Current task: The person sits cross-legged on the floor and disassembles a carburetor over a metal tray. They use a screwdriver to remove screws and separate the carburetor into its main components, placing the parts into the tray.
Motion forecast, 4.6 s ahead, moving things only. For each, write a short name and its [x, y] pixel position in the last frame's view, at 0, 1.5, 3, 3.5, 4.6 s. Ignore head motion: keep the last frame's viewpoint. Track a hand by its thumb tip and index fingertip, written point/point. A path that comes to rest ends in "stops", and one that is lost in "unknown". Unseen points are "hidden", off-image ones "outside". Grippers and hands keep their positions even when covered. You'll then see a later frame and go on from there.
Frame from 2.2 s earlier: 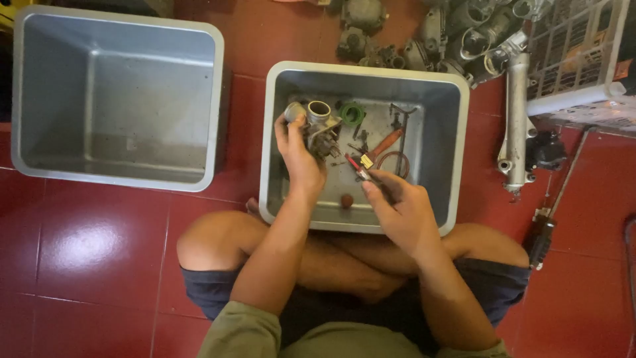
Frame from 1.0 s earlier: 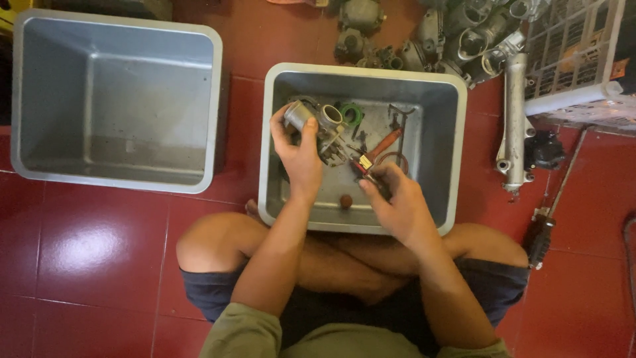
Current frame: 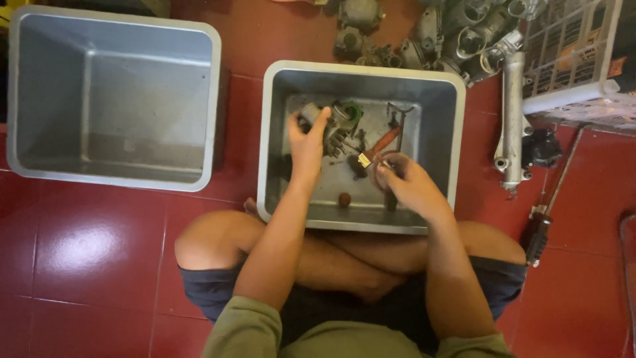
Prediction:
metal carburetor body: [330, 127] [338, 153] [355, 150] [320, 130] [323, 125]
small screwdriver with red end: [382, 171] hidden hidden [371, 187] [371, 187]
paintbrush with red-orange handle: [378, 147] [378, 147] [378, 147] [378, 147] [386, 132]
left hand: [330, 108]/[307, 107] [315, 140]/[344, 110] [340, 107]/[356, 116] [306, 102]/[315, 113] [303, 97]/[312, 104]
right hand: [378, 175]/[379, 168] [361, 175]/[362, 161] [388, 147]/[363, 142] [379, 157]/[380, 147] [372, 170]/[378, 148]

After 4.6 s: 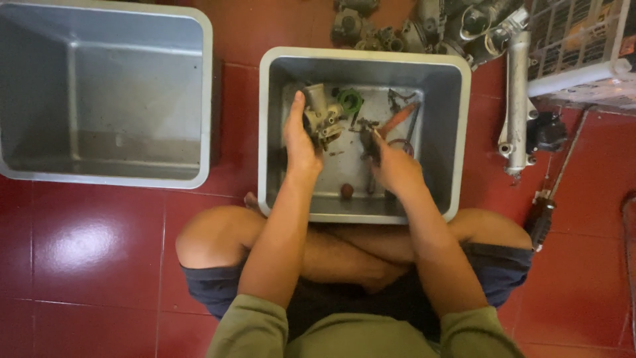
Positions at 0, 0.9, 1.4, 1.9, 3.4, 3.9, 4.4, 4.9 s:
metal carburetor body: [321, 117] [335, 125] [335, 124] [327, 129] [343, 134] stops
paintbrush with red-orange handle: [389, 125] [402, 135] hidden hidden [330, 113] stops
left hand: [300, 88]/[309, 95] [317, 94]/[320, 102] [311, 101]/[334, 110] [290, 108]/[331, 134] [346, 130]/[337, 119] [354, 135]/[343, 123] [358, 137]/[345, 119] [353, 134]/[341, 122]
right hand: [373, 163]/[378, 140] [367, 165]/[372, 154] [372, 140]/[376, 135] [375, 158]/[382, 147] [366, 161]/[372, 153] [364, 159]/[371, 160] [369, 157]/[369, 175] [369, 158]/[371, 168]

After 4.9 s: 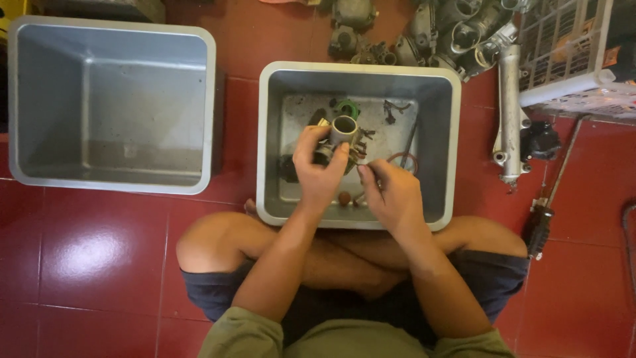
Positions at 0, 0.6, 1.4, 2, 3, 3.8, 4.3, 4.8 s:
right hand: [362, 166]/[365, 176] [357, 174]/[366, 168] [358, 173]/[365, 167] [359, 179]/[364, 167] [353, 178]/[360, 160] [361, 168]/[366, 163] [366, 165]/[365, 172] [364, 167]/[364, 166]

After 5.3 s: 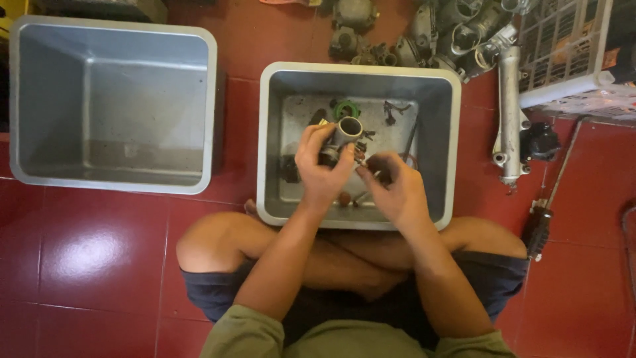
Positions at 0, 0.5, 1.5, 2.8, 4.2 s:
metal carburetor body: [344, 143] [347, 145] [348, 145] [351, 148] [356, 148]
left hand: [353, 145]/[338, 130] [354, 147]/[343, 131] [354, 147]/[345, 133] [359, 149]/[348, 134] [347, 136]/[345, 118]
right hand: [363, 170]/[369, 162] [367, 166]/[365, 172] [361, 171]/[368, 174] [363, 167]/[357, 183] [380, 156]/[372, 174]

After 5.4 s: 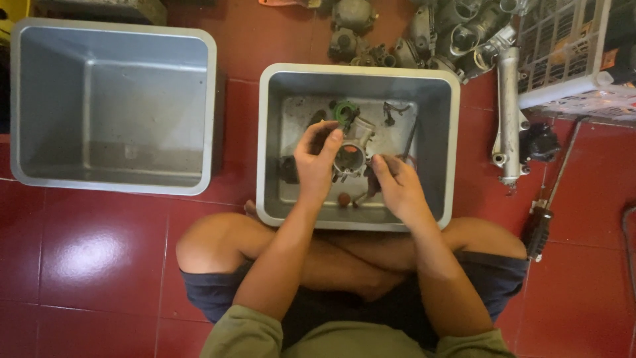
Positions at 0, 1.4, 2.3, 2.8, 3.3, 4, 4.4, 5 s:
metal carburetor body: [351, 151] [349, 146] [309, 132] [309, 129] [341, 138] [340, 131] [348, 136] [349, 137]
left hand: [341, 130]/[337, 124] [332, 118]/[341, 126] [291, 116]/[288, 119] [296, 113]/[286, 119] [336, 125]/[327, 123] [330, 124]/[329, 117] [332, 127]/[330, 123] [343, 130]/[335, 124]
right hand: [375, 156]/[367, 173] [377, 163]/[377, 150] [329, 178]/[329, 175] [334, 170]/[337, 168] [375, 152]/[383, 153] [364, 155]/[377, 155] [366, 168]/[372, 159] [366, 168]/[385, 164]

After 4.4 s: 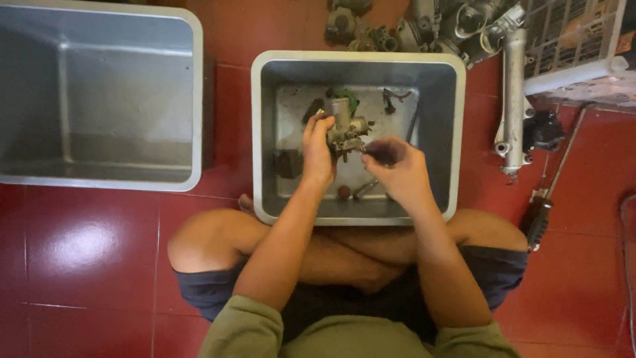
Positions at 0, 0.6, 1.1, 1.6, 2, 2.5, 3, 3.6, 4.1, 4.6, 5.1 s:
metal carburetor body: [345, 127] [347, 128] [351, 131] [351, 132] [351, 134] [353, 138] [349, 136] [346, 129] [335, 131] [316, 125] [278, 113]
long black-handled screwdriver: [410, 132] [410, 132] [410, 132] [410, 132] [410, 132] [410, 132] [410, 132] [410, 132] [409, 150] [397, 153] [325, 215]
left hand: [328, 118]/[326, 114] [340, 122]/[332, 115] [352, 124]/[340, 114] [359, 127]/[346, 117] [351, 121]/[344, 118] [346, 122]/[344, 124] [352, 123]/[343, 124] [361, 125]/[335, 116] [312, 115]/[311, 112] [279, 108]/[293, 111] [244, 120]/[256, 110]
right hand: [365, 160]/[370, 151] [365, 161]/[385, 157] [364, 159]/[374, 154] [362, 156]/[367, 155] [361, 160]/[360, 154] [359, 162]/[359, 153] [355, 155]/[362, 153] [362, 148]/[364, 146] [399, 170]/[410, 158] [391, 170]/[406, 157] [359, 245]/[356, 218]

